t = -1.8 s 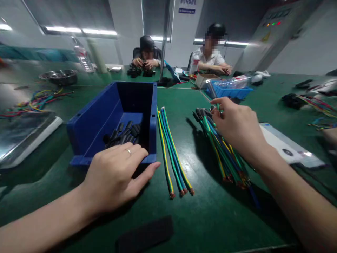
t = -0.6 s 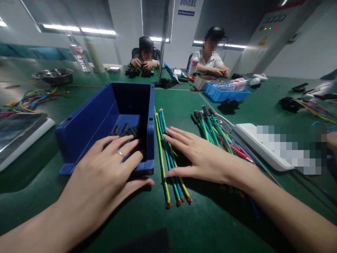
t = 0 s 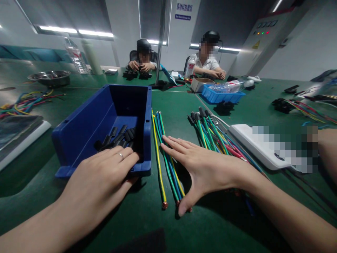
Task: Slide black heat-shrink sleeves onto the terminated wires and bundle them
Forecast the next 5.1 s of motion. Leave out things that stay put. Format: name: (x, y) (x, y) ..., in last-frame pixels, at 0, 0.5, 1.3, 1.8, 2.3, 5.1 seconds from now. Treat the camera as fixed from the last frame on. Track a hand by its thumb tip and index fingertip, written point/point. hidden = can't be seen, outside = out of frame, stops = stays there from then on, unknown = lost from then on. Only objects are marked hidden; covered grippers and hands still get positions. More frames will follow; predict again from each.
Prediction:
blue terminated wire: (167, 157) (165, 155) (162, 158) (163, 154) (172, 149) (183, 140)
black heat-shrink sleeve: hidden hidden hidden hidden (129, 165) (129, 148)
green-yellow wire with yellow-collared ring terminal: (165, 160) (161, 151) stops
yellow-green terminated wire: (171, 162) (170, 166) (167, 166) (167, 167) (176, 172) (168, 169)
left hand: (130, 173)/(137, 169) (130, 173)/(136, 170) (152, 173)/(138, 166) (139, 160)/(138, 160) (143, 163)/(141, 162) (133, 154)/(136, 143)
right hand: (181, 220)/(161, 144) (168, 199)/(158, 147) (161, 184)/(158, 151) (161, 180)/(165, 159) (169, 155)/(166, 152) (183, 134)/(192, 146)

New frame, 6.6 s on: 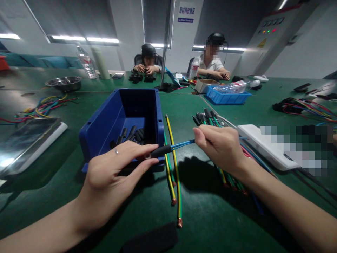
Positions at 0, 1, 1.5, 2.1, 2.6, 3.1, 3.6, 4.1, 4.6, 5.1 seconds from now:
blue terminated wire: (193, 141) (201, 146) (196, 144) (197, 147) (197, 145) (195, 139) (191, 140) (208, 129) (237, 123) (229, 125)
black heat-shrink sleeve: (161, 151) (163, 154) (163, 153) (165, 154) (164, 154) (164, 151) (162, 152) (170, 138) (196, 112) (199, 98)
left hand: (154, 161)/(158, 150) (152, 161)/(161, 150) (154, 161)/(160, 152) (153, 162)/(164, 151) (152, 162)/(164, 154) (153, 161)/(158, 153) (152, 156)/(154, 159) (148, 153)/(153, 148) (160, 170)/(151, 168) (159, 171)/(151, 168)
right hand: (193, 131)/(208, 148) (183, 153)/(189, 153) (184, 150)/(185, 146) (185, 149)/(193, 153) (181, 149)/(192, 152) (182, 145)/(185, 142) (180, 147)/(184, 145) (194, 134)/(192, 133) (218, 118)/(209, 114) (212, 115)/(207, 103)

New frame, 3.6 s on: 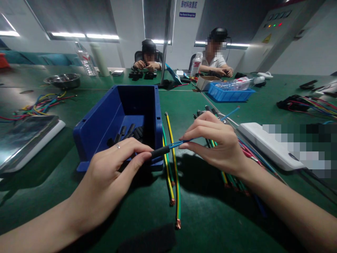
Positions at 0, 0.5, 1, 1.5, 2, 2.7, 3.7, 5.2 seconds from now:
blue terminated wire: (191, 139) (209, 127) (240, 120) (233, 123) (241, 144) (239, 160) (218, 167) (218, 167)
black heat-shrink sleeve: (160, 151) (168, 137) (197, 109) (200, 94) (209, 100) (210, 113) hidden hidden
left hand: (149, 156)/(152, 159) (145, 152)/(151, 147) (158, 169)/(149, 167) stops
right hand: (179, 146)/(183, 144) (194, 133)/(192, 131) (219, 116)/(210, 111) (213, 112)/(208, 100) (214, 111)/(211, 102) (212, 123)/(209, 119) (212, 121)/(207, 120) (205, 123)/(207, 123)

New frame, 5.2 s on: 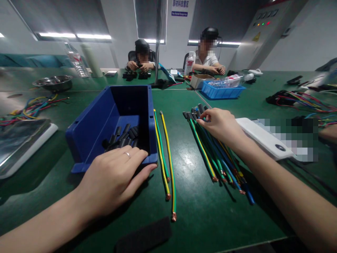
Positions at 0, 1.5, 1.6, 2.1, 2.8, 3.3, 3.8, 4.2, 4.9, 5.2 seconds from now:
blue plastic parts bin: (117, 127) (117, 127) (117, 127) (117, 125) (115, 117) (117, 130) (117, 130) (116, 131) (119, 131) (119, 131)
green-yellow wire with yellow-collared ring terminal: (162, 146) (162, 146) (168, 137) (188, 134) (190, 117) (201, 120) (192, 150) (185, 148) (189, 146) (189, 142)
yellow-green terminated wire: (171, 163) (172, 174) (171, 181) (169, 179) (169, 179) (169, 179) (169, 179) (168, 177) (169, 154) (170, 147)
left hand: (152, 168)/(146, 166) (153, 166)/(146, 165) (153, 167)/(143, 164) (148, 171)/(140, 170) (149, 170)/(143, 170) (153, 172)/(137, 175) (153, 174)/(138, 174) (154, 174)/(138, 174) (155, 176)/(140, 175) (156, 176)/(140, 175)
right hand: (198, 120)/(201, 120) (164, 157)/(162, 150) (166, 148)/(165, 152) (179, 125)/(180, 112) (195, 126)/(189, 112) (196, 109)/(192, 108) (172, 145)/(174, 148) (160, 163)/(176, 149) (161, 158)/(178, 143) (166, 147)/(181, 138)

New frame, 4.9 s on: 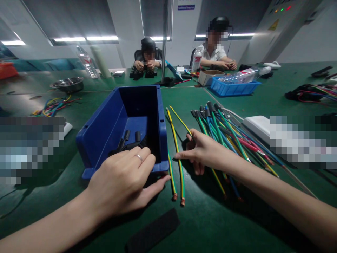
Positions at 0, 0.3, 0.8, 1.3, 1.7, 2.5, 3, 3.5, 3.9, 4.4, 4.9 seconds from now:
green-yellow wire with yellow-collared ring terminal: (199, 145) (199, 141) (192, 144) (207, 120) (222, 101) (209, 133) (218, 133) (216, 138) (213, 136) (210, 132) (210, 134)
black heat-shrink sleeve: hidden hidden hidden hidden hidden hidden hidden hidden (151, 165) (156, 157) (155, 158)
yellow-green terminated wire: (178, 154) (179, 146) (171, 155) stops
left hand: (164, 175)/(149, 174) (165, 175)/(149, 174) (165, 175)/(149, 172) (167, 175)/(146, 157) (167, 172)/(149, 158) (167, 173)/(146, 165) (169, 173)/(146, 167) (164, 173)/(157, 162) (156, 166)/(160, 161) (153, 162)/(161, 152) (154, 163)/(161, 152)
right hand: (170, 157)/(187, 142) (175, 147)/(189, 137) (170, 151)/(183, 144) (198, 111)/(198, 128) (220, 103)/(211, 98) (203, 125)/(219, 145) (209, 124)/(230, 143) (199, 132)/(217, 145) (205, 126)/(226, 143) (208, 123)/(225, 135) (208, 123)/(224, 137)

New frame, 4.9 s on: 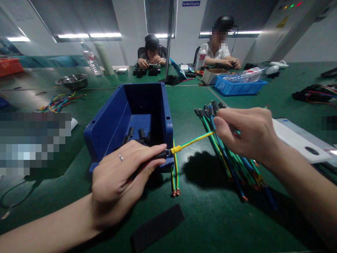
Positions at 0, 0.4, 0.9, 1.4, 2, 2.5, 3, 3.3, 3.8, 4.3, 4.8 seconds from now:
green-yellow wire with yellow-collared ring terminal: (216, 132) (211, 140) (201, 148) (202, 145) (204, 140) (206, 138) (203, 137) (202, 139) (204, 140) (203, 138) (214, 135)
black heat-shrink sleeve: (161, 154) (160, 156) (162, 160) (163, 161) (168, 157) (168, 153) (168, 154) (168, 157) (164, 150) (165, 146) (172, 149)
left hand: (160, 159)/(167, 149) (162, 160)/(168, 151) (163, 161)/(172, 152) (168, 167)/(171, 146) (155, 158)/(159, 163) (153, 157)/(156, 168) (154, 160)/(160, 168) (153, 161)/(157, 175) (146, 155)/(148, 173) (149, 154)/(152, 167) (156, 157)/(160, 160)
right hand: (215, 121)/(231, 136) (209, 130)/(228, 146) (197, 141)/(211, 154) (200, 137)/(216, 152) (202, 132)/(215, 146) (203, 132)/(213, 142) (198, 133)/(207, 144) (194, 138)/(207, 145) (192, 143)/(204, 142) (193, 141)/(206, 143) (200, 136)/(220, 142)

